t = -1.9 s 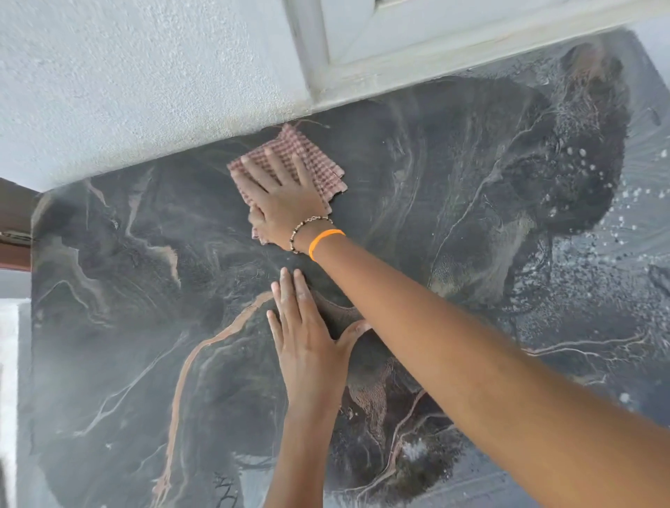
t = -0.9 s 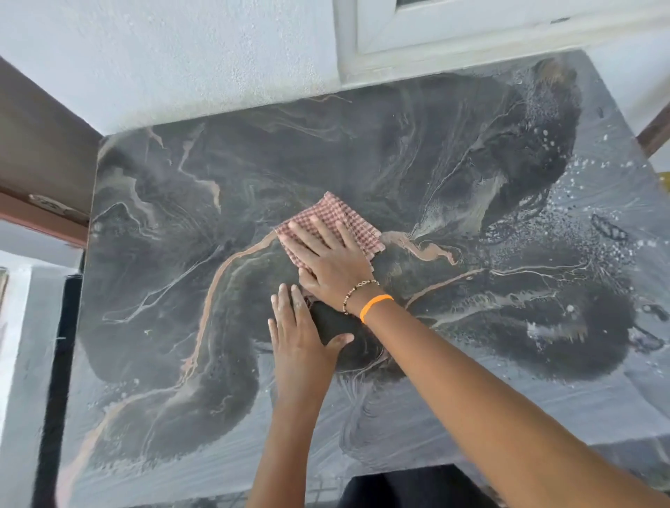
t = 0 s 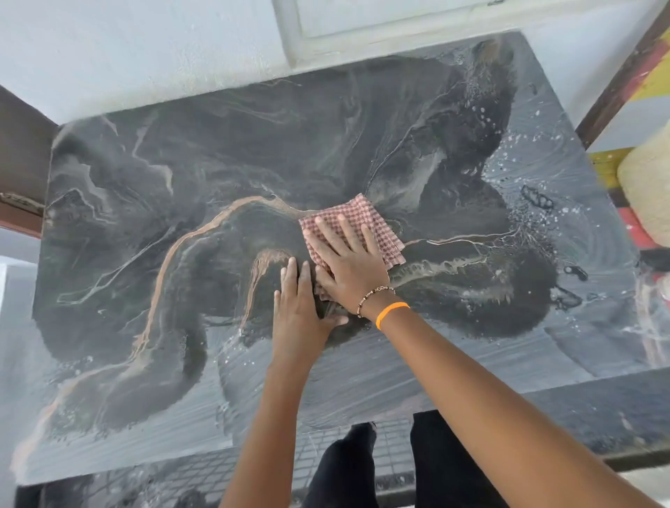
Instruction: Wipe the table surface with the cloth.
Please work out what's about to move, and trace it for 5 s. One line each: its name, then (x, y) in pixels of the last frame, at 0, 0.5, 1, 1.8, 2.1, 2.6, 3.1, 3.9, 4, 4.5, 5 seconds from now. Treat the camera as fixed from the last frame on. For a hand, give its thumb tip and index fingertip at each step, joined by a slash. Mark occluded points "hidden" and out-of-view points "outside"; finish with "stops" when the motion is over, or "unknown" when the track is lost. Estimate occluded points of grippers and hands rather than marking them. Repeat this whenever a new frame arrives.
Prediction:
red and white checkered cloth: (352, 239) (589, 194) (476, 183) (489, 162) (456, 100) (513, 112) (421, 67) (496, 99) (455, 104) (463, 101) (527, 63)
left hand: (343, 311)/(302, 259) (477, 260)/(430, 206) (484, 260)/(428, 207) (472, 220)/(421, 173) (480, 186)/(418, 157) (466, 175)/(417, 133) (465, 177)/(414, 134) (466, 175)/(409, 139) (461, 188)/(398, 159) (489, 235)/(412, 205) (488, 230)/(410, 199)
right hand: (319, 267)/(309, 233) (554, 209)/(549, 176) (448, 207)/(433, 179) (457, 183)/(448, 157) (428, 126)/(418, 95) (476, 128)/(478, 95) (398, 85)/(386, 61) (465, 115)/(461, 84) (428, 124)/(419, 93) (441, 127)/(428, 97) (510, 67)/(528, 45)

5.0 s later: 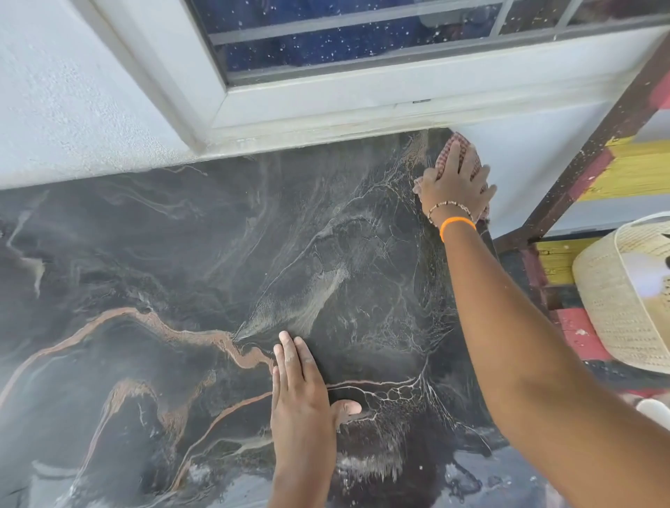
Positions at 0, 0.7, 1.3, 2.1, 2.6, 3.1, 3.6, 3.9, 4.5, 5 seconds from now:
red and white checkered cloth: (454, 168) (269, 287) (479, 325) (499, 398) (421, 483) (223, 487) (137, 472) (40, 421) outside (6, 453)
left hand: (367, 395)/(294, 333) (299, 439)/(215, 382) (298, 441)/(233, 388) outside/(226, 467) outside/(212, 488) outside outside outside outside outside
right hand: (434, 171)/(457, 147) (248, 335)/(225, 297) (433, 337)/(440, 291) (459, 418)/(461, 360) (372, 503)/(381, 433) outside/(188, 459) (93, 495)/(120, 433) outside/(23, 392) outside outside

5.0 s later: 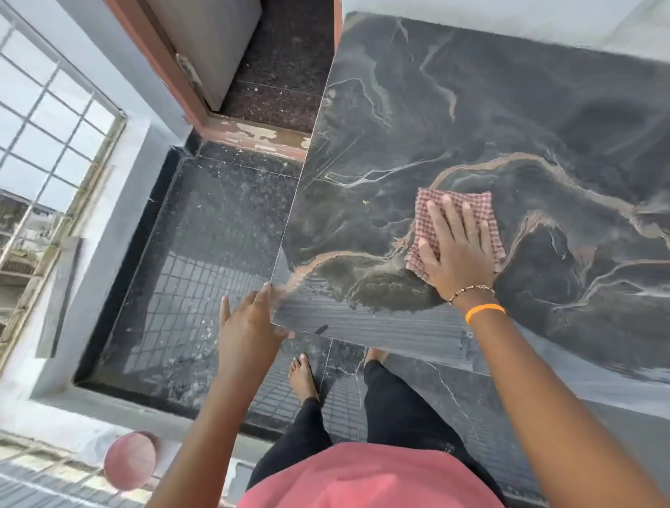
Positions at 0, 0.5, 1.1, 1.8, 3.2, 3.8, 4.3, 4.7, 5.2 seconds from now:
red and white checkered cloth: (455, 230) (389, 265) (313, 291) (406, 321) (574, 371) (380, 316) (661, 380) outside (628, 378)
left hand: (291, 327)/(265, 278) (292, 329)/(267, 282) (256, 340)/(266, 317) (258, 338)/(268, 319) (405, 376)/(419, 370) (329, 393)/(341, 391) (484, 400)/(503, 386) (549, 398)/(557, 375) (554, 395)/(566, 383)
right hand: (424, 244)/(432, 207) (350, 269)/(371, 236) (290, 326)/(285, 283) (366, 321)/(392, 287) (521, 369)/(542, 329) (363, 359)/(338, 325) (624, 395)/(616, 347) outside (578, 375)/(589, 341)

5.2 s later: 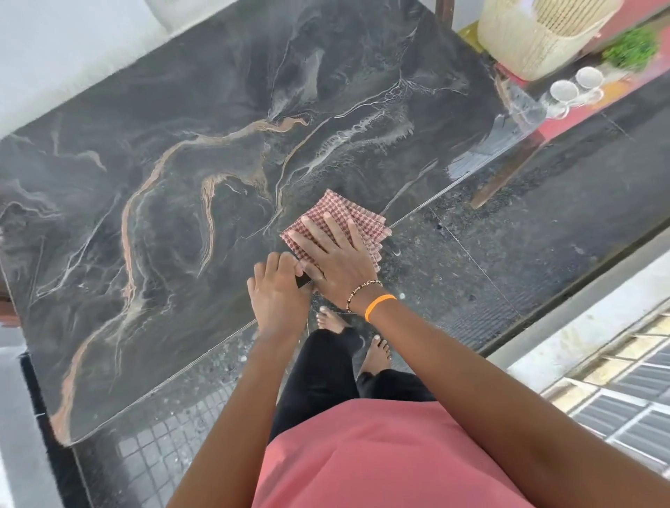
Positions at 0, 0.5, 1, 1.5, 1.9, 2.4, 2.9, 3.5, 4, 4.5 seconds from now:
red and white checkered cloth: (337, 230) (477, 134) (519, 118) (451, 104) (499, 85) (499, 125) (501, 89) (504, 96) (564, 143) (604, 45)
left hand: (306, 287)/(296, 274) (398, 222)/(398, 214) (438, 195)/(430, 183) (435, 180)/(421, 152) (442, 160)/(429, 133) (445, 134)/(446, 114) (465, 129)/(461, 105) (499, 147)/(476, 108) (602, 117)/(575, 93) (618, 12)/(543, 31)
right hand: (306, 260)/(296, 231) (443, 155)/(441, 125) (487, 126)/(501, 98) (422, 121)/(414, 96) (471, 85)/(481, 57) (475, 143)/(472, 120) (475, 86)/(484, 57) (508, 106)/(507, 70) (568, 113)/(550, 119) (620, 21)/(597, 14)

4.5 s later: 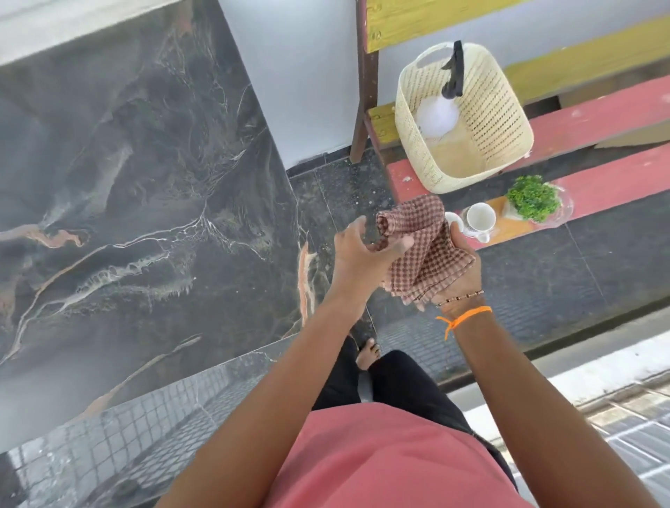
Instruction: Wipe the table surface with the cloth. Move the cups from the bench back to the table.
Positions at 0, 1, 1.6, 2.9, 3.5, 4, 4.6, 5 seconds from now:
red and white checkered cloth: (422, 249) (485, 146) (474, 139) (458, 155) stops
white ceramic cup: (452, 223) (452, 223) (452, 223) (452, 223) (445, 221) (419, 214) (294, 279) outside
white ceramic cup: (479, 220) (479, 220) (479, 220) (478, 217) (474, 219) (445, 199) (337, 221) (163, 401)
left hand: (415, 239)/(364, 210) (479, 153)/(481, 140) (452, 120)/(454, 134) (436, 240)/(440, 236) (443, 238)/(455, 241) (427, 235)/(442, 232) (315, 295)/(345, 300) (118, 505)/outside
right hand: (451, 223)/(420, 213) (513, 121)/(491, 120) (489, 135)/(479, 124) (493, 228)/(488, 224) (477, 226)/(468, 240) (452, 210)/(459, 217) (345, 246)/(364, 269) (161, 412)/(185, 447)

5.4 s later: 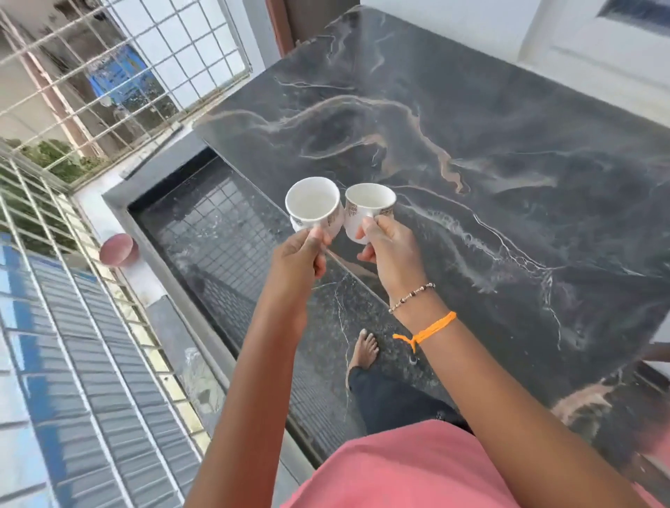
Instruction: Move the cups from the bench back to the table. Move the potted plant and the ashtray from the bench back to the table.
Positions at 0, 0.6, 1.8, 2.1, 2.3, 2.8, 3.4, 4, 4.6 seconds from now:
white ceramic cup: (314, 205) (304, 65) outside outside outside hidden hidden hidden hidden
white ceramic cup: (368, 209) (346, 76) (377, 15) (374, 18) (374, 18) (374, 18) hidden hidden hidden
left hand: (319, 226)/(331, 245) (303, 90)/(304, 96) (336, 5)/(341, 17) (326, 25)/(325, 30) (335, 53)/(335, 54) (419, 166)/(414, 165) outside outside outside
right hand: (366, 216)/(361, 237) (339, 89)/(329, 96) (360, 19)/(356, 27) (351, 30)/(348, 27) (352, 39)/(349, 38) (441, 177)/(437, 172) outside outside outside

